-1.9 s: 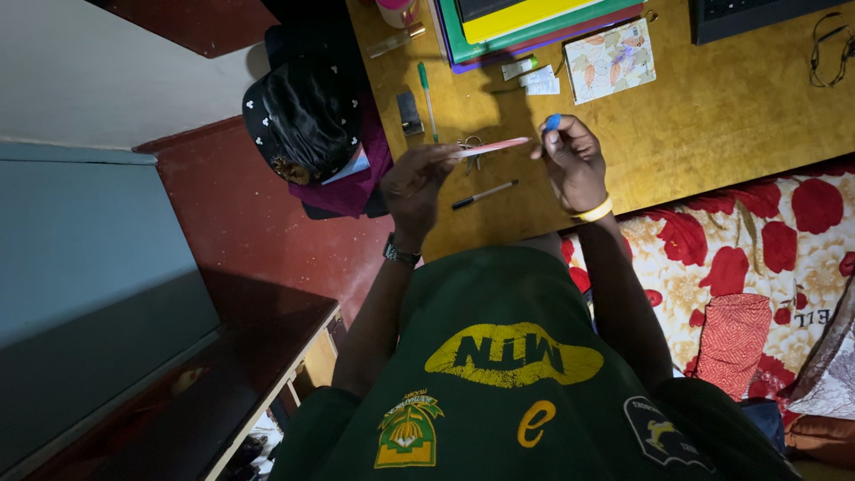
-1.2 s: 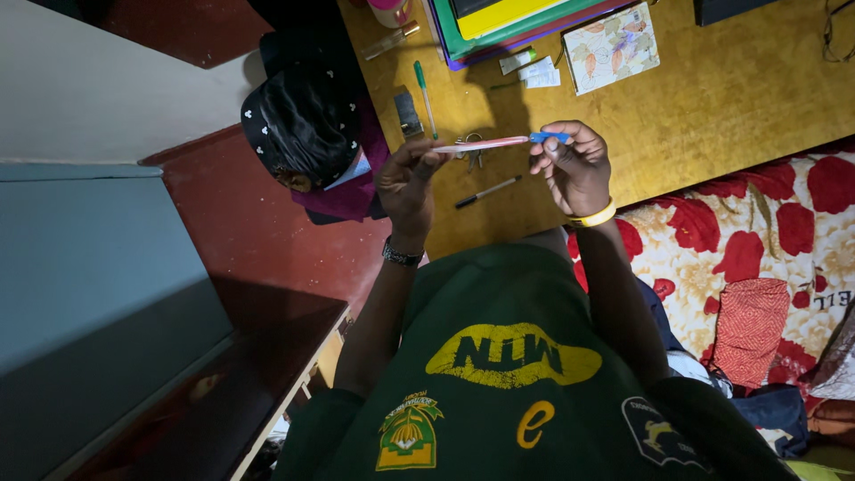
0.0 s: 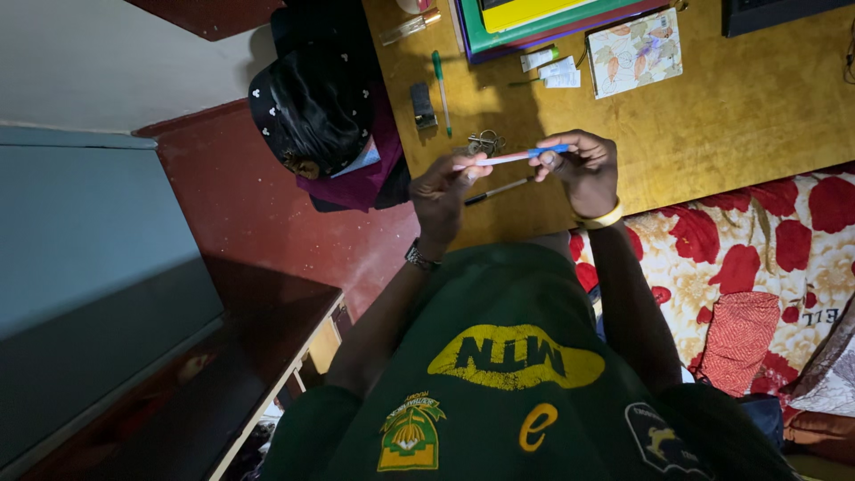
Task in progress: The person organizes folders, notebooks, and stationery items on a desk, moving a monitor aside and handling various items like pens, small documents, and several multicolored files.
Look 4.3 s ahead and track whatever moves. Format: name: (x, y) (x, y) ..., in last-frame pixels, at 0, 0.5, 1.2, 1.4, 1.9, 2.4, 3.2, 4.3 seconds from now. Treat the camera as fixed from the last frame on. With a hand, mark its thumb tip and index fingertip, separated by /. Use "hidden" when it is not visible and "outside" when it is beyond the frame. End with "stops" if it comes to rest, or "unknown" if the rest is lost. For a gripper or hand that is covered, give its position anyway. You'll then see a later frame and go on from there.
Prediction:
pink and white pen: (509, 158) (519, 157) (467, 103) (453, 97) (529, 157) (512, 154) (449, 90) (445, 96)
blue pen cap: (550, 150) (556, 133) (474, 78) (446, 73) (508, 143) (492, 142) (443, 59) (438, 65)
left hand: (474, 169)/(475, 158) (489, 185)/(490, 170) (449, 157)/(443, 148) (435, 108)/(435, 95) (503, 116)/(523, 109) (481, 129)/(491, 100) (461, 152)/(458, 134) (488, 158)/(489, 134)
right hand: (544, 153)/(543, 143) (552, 138)/(545, 137) (457, 114)/(463, 122) (450, 114)/(454, 120) (531, 156)/(530, 149) (508, 160)/(509, 156) (453, 94)/(459, 87) (521, 198)/(520, 193)

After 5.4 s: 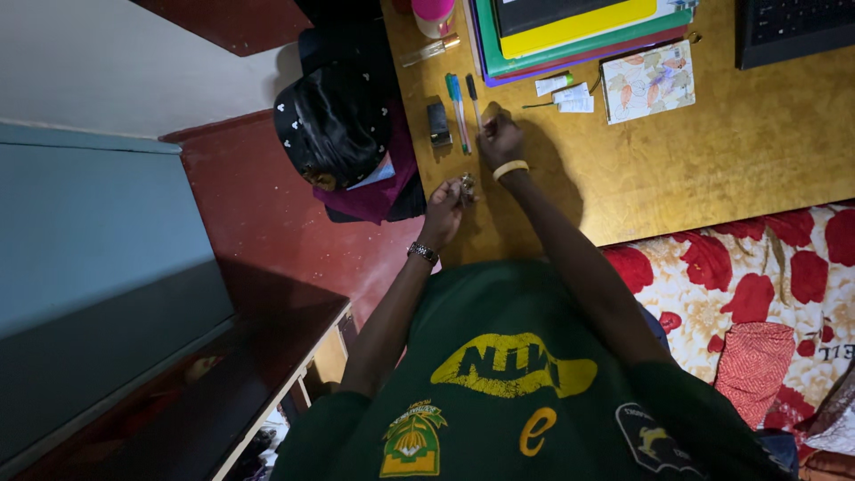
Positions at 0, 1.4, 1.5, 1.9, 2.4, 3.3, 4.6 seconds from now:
bunch of keys: (465, 188) (494, 177) (495, 175) (528, 151) (520, 147) hidden (499, 123)
small white paper slip: (576, 106) (576, 106) (576, 106) (576, 106) (576, 106) (576, 106) (550, 148)
small white paper slip: (570, 94) (570, 94) (570, 94) (570, 94) (570, 94) (570, 94) (537, 121)
left hand: (455, 185)/(463, 180) (488, 179)/(494, 177) (488, 177)/(495, 173) (487, 180)/(492, 173) (477, 177)/(481, 173) (533, 137)/(533, 127) (522, 123)/(533, 110)
right hand: (481, 128)/(489, 124) (496, 175)/(500, 175) (497, 174)/(500, 173) (516, 142)/(521, 151) (511, 155)/(514, 139) (543, 139)/(552, 125) (552, 155)/(549, 138)

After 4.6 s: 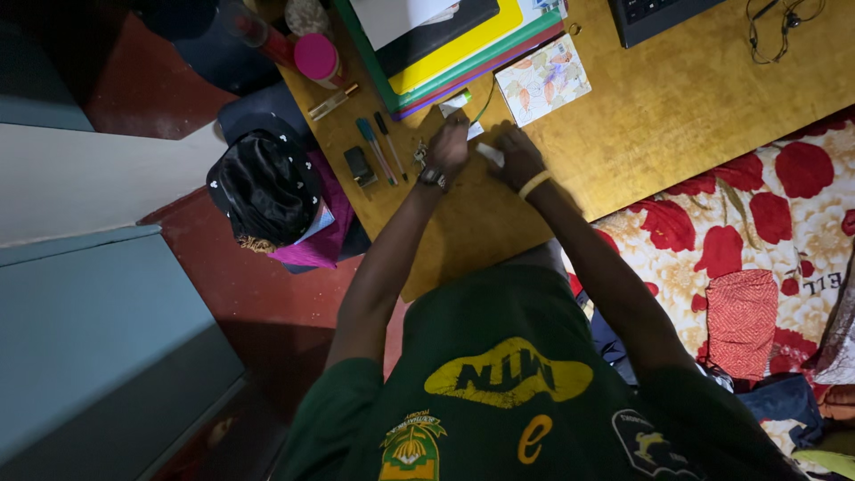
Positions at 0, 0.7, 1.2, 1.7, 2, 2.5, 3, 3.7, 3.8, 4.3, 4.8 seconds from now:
small white paper slip: (490, 155) (497, 121) (528, 98) (557, 60) (537, 74) (479, 94) (475, 98) (482, 104) stops
small white paper slip: (474, 130) (440, 117) (492, 104) (533, 67) (505, 70) (468, 104) (465, 108) (476, 118) stops
small white tube with green cap: (454, 104) (454, 104) (454, 104) (454, 104) (454, 104) hidden hidden (457, 118) (457, 121) (452, 127) (455, 129)
left hand: (459, 136)/(467, 121) (440, 124)/(437, 107) (494, 112)/(492, 93) (525, 69)/(529, 54) (507, 76)/(506, 72) (472, 109)/(463, 101) (470, 112)/(469, 102) (453, 128)/(451, 105) (457, 131)/(453, 117) (456, 127)/(451, 121) (455, 131)/(458, 122)
right hand: (491, 164)/(483, 149) (498, 127)/(505, 122) (520, 111)/(529, 102) (552, 78)/(561, 71) (530, 93)/(542, 83) (484, 106)/(493, 97) (479, 107)/(486, 97) (506, 120)/(512, 100) (510, 127)/(516, 105) stops

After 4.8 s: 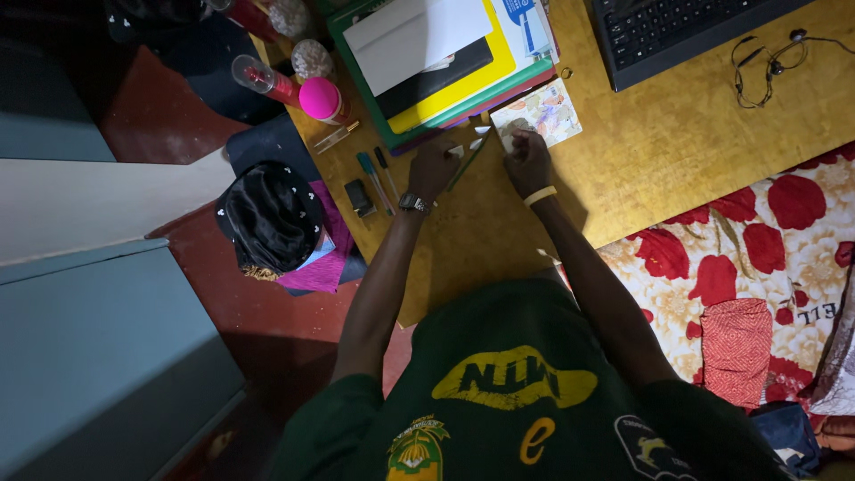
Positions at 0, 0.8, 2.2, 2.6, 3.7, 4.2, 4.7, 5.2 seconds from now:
small white tube with green cap: (456, 151) (463, 158) hidden (469, 137) stops
white envelope: (417, 39) (417, 39) (438, 87) (518, 160) (540, 189) (534, 201) (531, 209) (521, 210)
left hand: (455, 153)/(457, 145) (452, 156)/(445, 141) (432, 135)/(436, 147) (489, 195)/(493, 187) (478, 216)/(479, 215) (406, 51)/(377, 22) (412, 65)/(398, 5) (411, 57)/(402, 8)
right hand: (506, 154)/(516, 135) (508, 153)/(516, 136) (521, 169)/(529, 150) (522, 194)/(523, 180) (553, 211)/(558, 184) (544, 216)/(564, 179) (535, 206)/(564, 175) (521, 217)/(554, 177)

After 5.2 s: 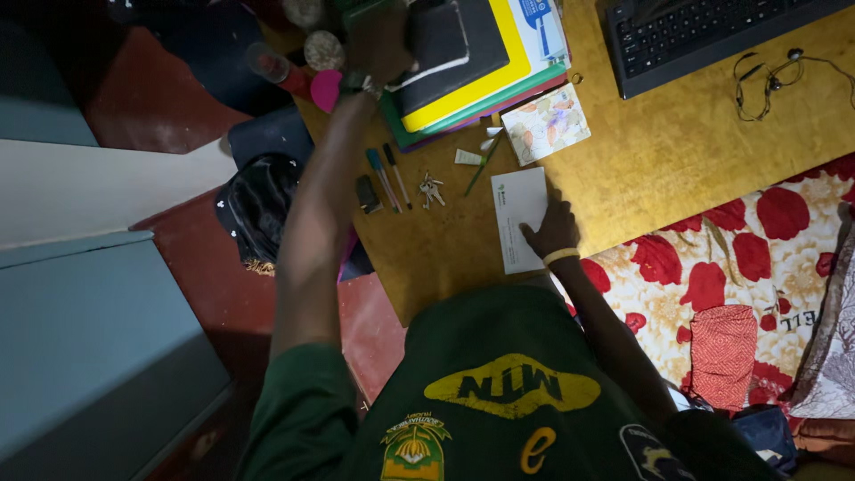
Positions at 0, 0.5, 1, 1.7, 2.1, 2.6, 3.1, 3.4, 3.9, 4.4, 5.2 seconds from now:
white envelope: (522, 219) (486, 139) stops
small black notebook: (427, 40) (481, 189) (518, 224) (487, 160) stops
black wired earphones: (767, 83) (767, 83) (767, 83) (767, 83) (773, 36) (757, 92) (823, 145) outside outside hidden hidden
left hand: (418, 61)/(410, 11) (484, 216)/(478, 192) (509, 234)/(503, 218) (616, 189)/(608, 170) (689, 146)/(687, 139) (717, 114)/(726, 109) outside outside outside outside outside
right hand: (522, 227)/(557, 188) (533, 205)/(530, 187) (538, 224)/(553, 213) (699, 158)/(718, 132) (776, 68)/(793, 37) (789, 93)/(805, 82) outside outside outside outside outside

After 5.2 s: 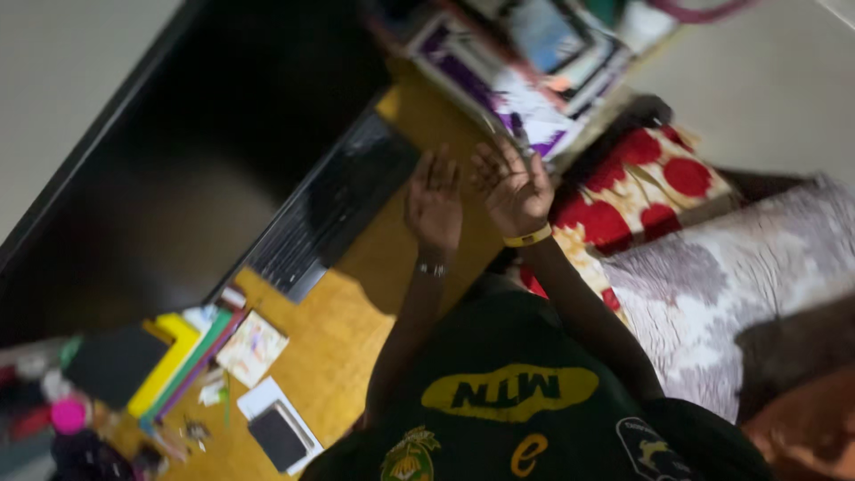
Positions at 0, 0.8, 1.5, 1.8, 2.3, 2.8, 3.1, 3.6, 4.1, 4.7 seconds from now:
small white paper slip: (197, 346) (197, 346) (197, 346) (197, 346) (197, 346) (179, 366) (198, 375) (169, 468) outside outside
small white paper slip: (195, 361) (195, 361) (195, 361) (195, 361) (195, 361) (176, 375) (169, 412) (158, 475) outside outside
small white tube with green cap: (214, 395) (214, 395) (214, 395) (182, 379) (183, 382) (185, 382) (185, 384) outside outside outside
left hand: (410, 180)/(429, 152) outside/(179, 444) (169, 434)/(156, 428) (164, 393)/(156, 375) (158, 390)/(157, 389) (162, 388)/(155, 387) (161, 398)/(156, 393) outside outside outside
right hand: (536, 157)/(498, 142) (256, 346)/(213, 363) (218, 357)/(205, 358) (201, 356)/(200, 343) (211, 371)/(215, 342) (172, 388)/(156, 361) (188, 386)/(186, 375) outside/(159, 471) outside outside

